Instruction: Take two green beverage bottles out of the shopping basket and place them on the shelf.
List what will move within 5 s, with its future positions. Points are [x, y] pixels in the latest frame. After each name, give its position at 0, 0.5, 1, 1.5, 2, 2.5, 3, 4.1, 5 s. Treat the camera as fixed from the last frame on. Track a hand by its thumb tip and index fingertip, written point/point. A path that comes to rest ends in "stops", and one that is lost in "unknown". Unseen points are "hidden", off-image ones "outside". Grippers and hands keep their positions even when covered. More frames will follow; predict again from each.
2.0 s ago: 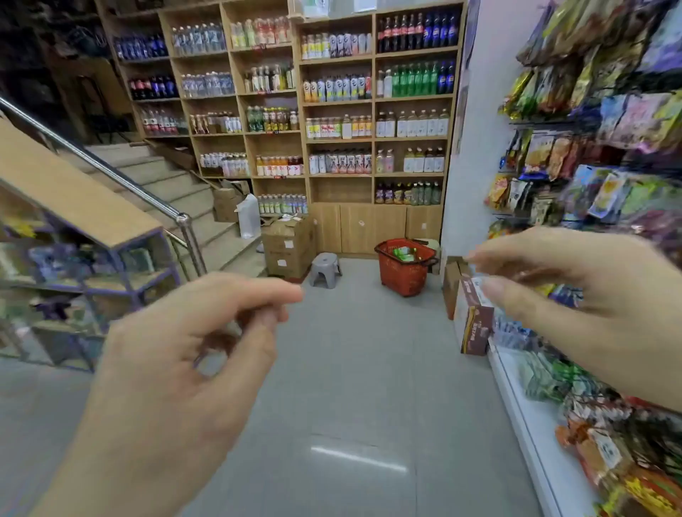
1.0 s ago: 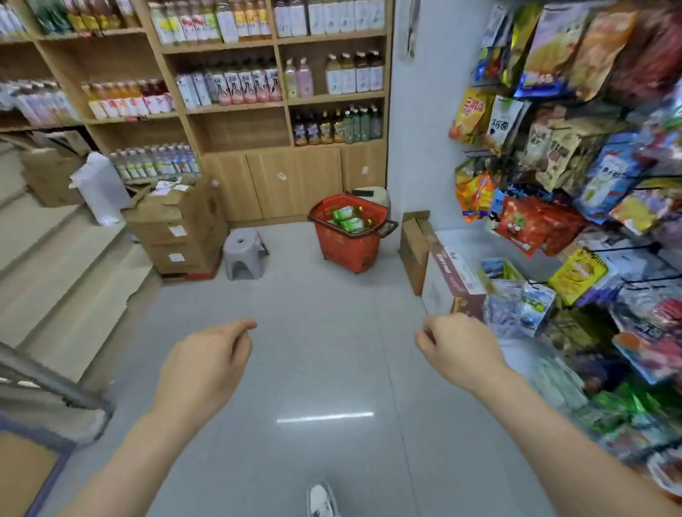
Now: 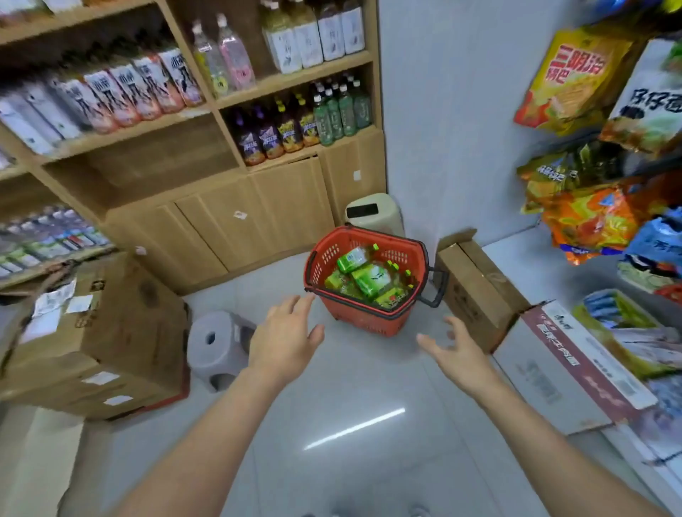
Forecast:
large green tea bottle, white-green label: [355, 259] [355, 259] [355, 259] [354, 255] [348, 257] [311, 253] [296, 230] [276, 214] [175, 171]
large green tea bottle, white-green label: [373, 278] [373, 278] [373, 278] [373, 278] [373, 278] [373, 278] [373, 278] [323, 245] [191, 172]
left hand: [319, 320]/[310, 290] [277, 237]/[282, 236] [317, 235]/[321, 233] [326, 243]/[336, 232] [317, 241]/[328, 228] [302, 226]/[311, 219] [288, 218]/[299, 216] [274, 214]/[277, 202] [175, 165]/[164, 156]
right hand: [417, 336]/[443, 315] [361, 260]/[370, 263] [358, 260]/[374, 260] [339, 247]/[363, 247] [332, 251]/[357, 246] [300, 249]/[321, 241] [282, 234]/[300, 223] [303, 233]/[326, 230] [183, 173]/[192, 154]

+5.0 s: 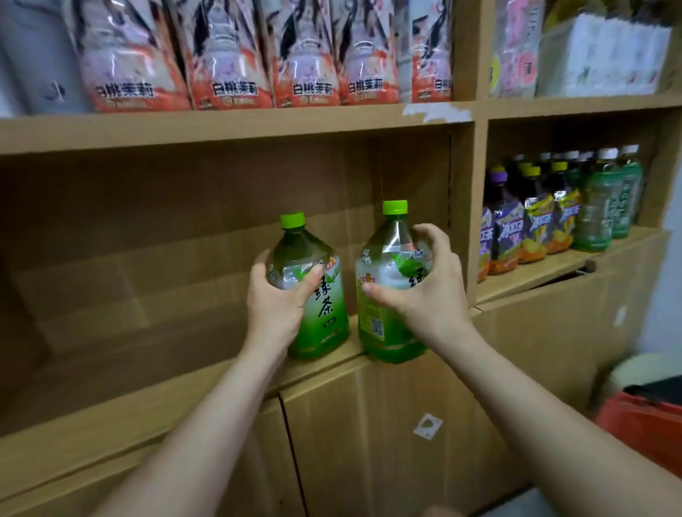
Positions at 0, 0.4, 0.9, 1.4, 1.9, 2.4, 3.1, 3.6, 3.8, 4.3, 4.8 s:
large green tea bottle, white-green label: [307, 290] [292, 284] [287, 266] stops
large green tea bottle, white-green label: [392, 288] [363, 278] [356, 275] stops
green plum tea bottle: hidden hidden hidden outside outside outside outside outside [604, 371] [274, 338] [233, 311]
green grape tea bottle, pale label: hidden hidden hidden outside outside outside outside [575, 358] [404, 367] [156, 328] [188, 278]
left hand: [326, 268]/[277, 245] [316, 309]/[261, 236] [325, 303]/[310, 247] outside outside outside outside [587, 431]/[516, 336] [437, 469]/[376, 347] [195, 340]/[127, 324] [219, 307]/[180, 289]
right hand: [364, 289]/[411, 226] [341, 332]/[380, 237] [398, 324]/[400, 259] outside outside outside outside outside [557, 340]/[534, 252] [240, 319]/[280, 259] [213, 308]/[256, 249]

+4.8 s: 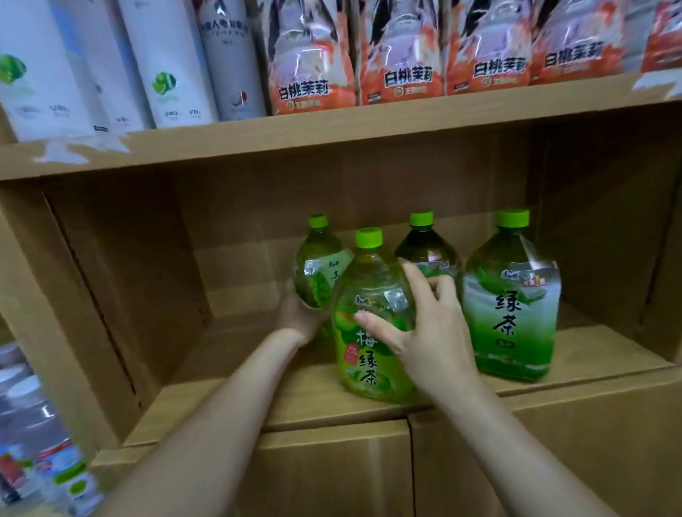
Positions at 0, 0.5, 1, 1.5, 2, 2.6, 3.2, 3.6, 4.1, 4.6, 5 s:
large green tea bottle, white-green label: [428, 261] [428, 261] [414, 288] [409, 312] [403, 323] [237, 346] [203, 326] [229, 275] stops
large green tea bottle, white-green label: [510, 301] [510, 301] [510, 301] [510, 301] [512, 301] [443, 312] [239, 350] [200, 355] [191, 333] [188, 312] [207, 300]
green plum tea bottle: [374, 320] [369, 318] [331, 307] [329, 297] [323, 299] [323, 299] [323, 299] [323, 299] [323, 299] [323, 299] [317, 294]
green grape tea bottle, pale label: [322, 272] [334, 250] stops
left hand: [349, 306]/[314, 281] [367, 289]/[350, 257] [339, 296]/[306, 253] [349, 301]/[306, 239] [436, 329]/[367, 267] [252, 358]/[210, 306] [172, 315]/[154, 276] [213, 380]/[152, 289] [192, 358]/[174, 307] [208, 353]/[177, 298] [218, 341]/[211, 280]
right hand: [358, 315]/[399, 254] [362, 312]/[404, 256] [385, 283]/[424, 220] [378, 311]/[385, 248] [470, 289]/[551, 217] [402, 330]/[453, 235] [185, 360]/[242, 273] [209, 312]/[213, 282] [217, 353]/[215, 314] [247, 325]/[248, 289] [302, 319]/[304, 273]

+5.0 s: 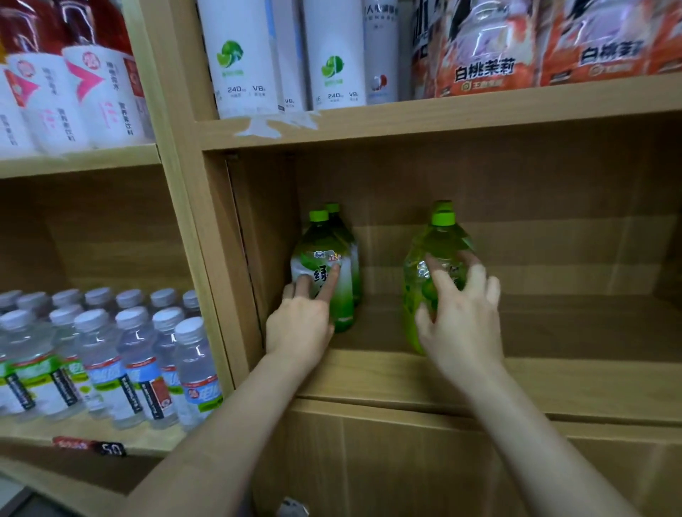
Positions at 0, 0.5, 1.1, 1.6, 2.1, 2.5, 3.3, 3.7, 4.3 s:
green plum tea bottle: [439, 282] [443, 285] [443, 285] [443, 285] [421, 290] [408, 280] [421, 257] stops
green grape tea bottle, pale label: [451, 241] [451, 241] [451, 241] [451, 241] [451, 241] [448, 263] [478, 257] stops
left hand: [333, 315]/[334, 257] [330, 318]/[327, 266] [318, 333]/[323, 271] [423, 304]/[388, 266] [424, 313]/[376, 262] [407, 301]/[369, 255] [419, 273]/[397, 258] [417, 276]/[398, 232] [408, 277]/[411, 228]
right hand: [425, 305]/[430, 260] [368, 231]/[345, 254] [347, 244]/[341, 268] [502, 260]/[501, 245] [454, 251]/[480, 235] [449, 258]/[470, 241] [466, 263]/[508, 241] [470, 278]/[509, 239] [481, 291]/[500, 236]

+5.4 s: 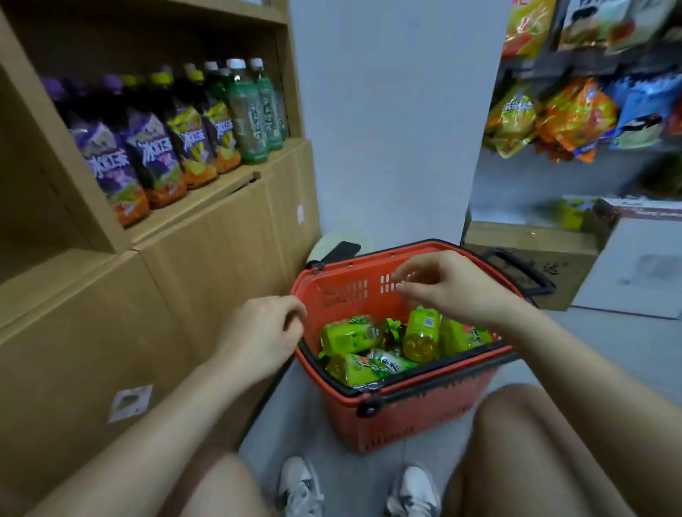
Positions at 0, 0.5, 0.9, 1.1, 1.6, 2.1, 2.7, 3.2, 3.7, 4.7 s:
green plum tea bottle: [422, 333] [422, 333] [422, 322] [426, 307] [512, 274] [504, 283] [340, 226] outside outside outside
green plum tea bottle: [464, 337] [464, 337] [464, 337] [464, 337] [468, 332] [447, 316] [218, 226] outside outside outside
left hand: [297, 317]/[307, 314] [420, 313]/[401, 298] [439, 324]/[405, 305] [431, 294]/[419, 294] [464, 314]/[441, 318] [458, 314]/[437, 319] [218, 240]/[189, 225] outside outside [207, 250]/[216, 234]
right hand: [396, 288]/[392, 286] [445, 296]/[452, 275] [460, 311]/[465, 292] [455, 287]/[470, 284] [498, 249]/[533, 244] [490, 254]/[524, 250] [336, 201]/[331, 188] outside outside [295, 239]/[283, 232]

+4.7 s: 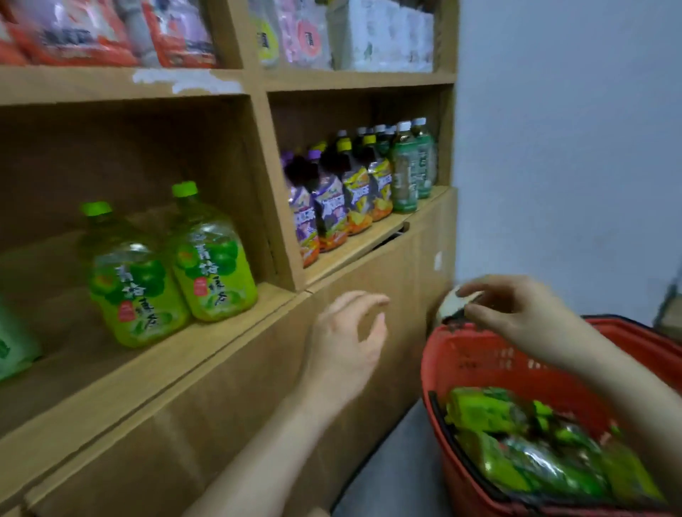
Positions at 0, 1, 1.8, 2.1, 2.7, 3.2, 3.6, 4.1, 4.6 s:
green plum tea bottle: [629, 469] [629, 469] [671, 420] [675, 396] [403, 366] outside outside outside outside
slim green tea bottle: [586, 471] [586, 471] [562, 479] [544, 425] [238, 386] outside outside outside outside
left hand: [382, 314]/[390, 299] [531, 444]/[530, 384] [533, 468]/[547, 453] [533, 433]/[555, 405] [208, 382]/[238, 354] outside outside outside outside
right hand: [464, 313]/[453, 305] [568, 389]/[604, 402] [640, 406]/outside [629, 382]/[675, 298] [348, 352]/[365, 225] outside outside outside outside

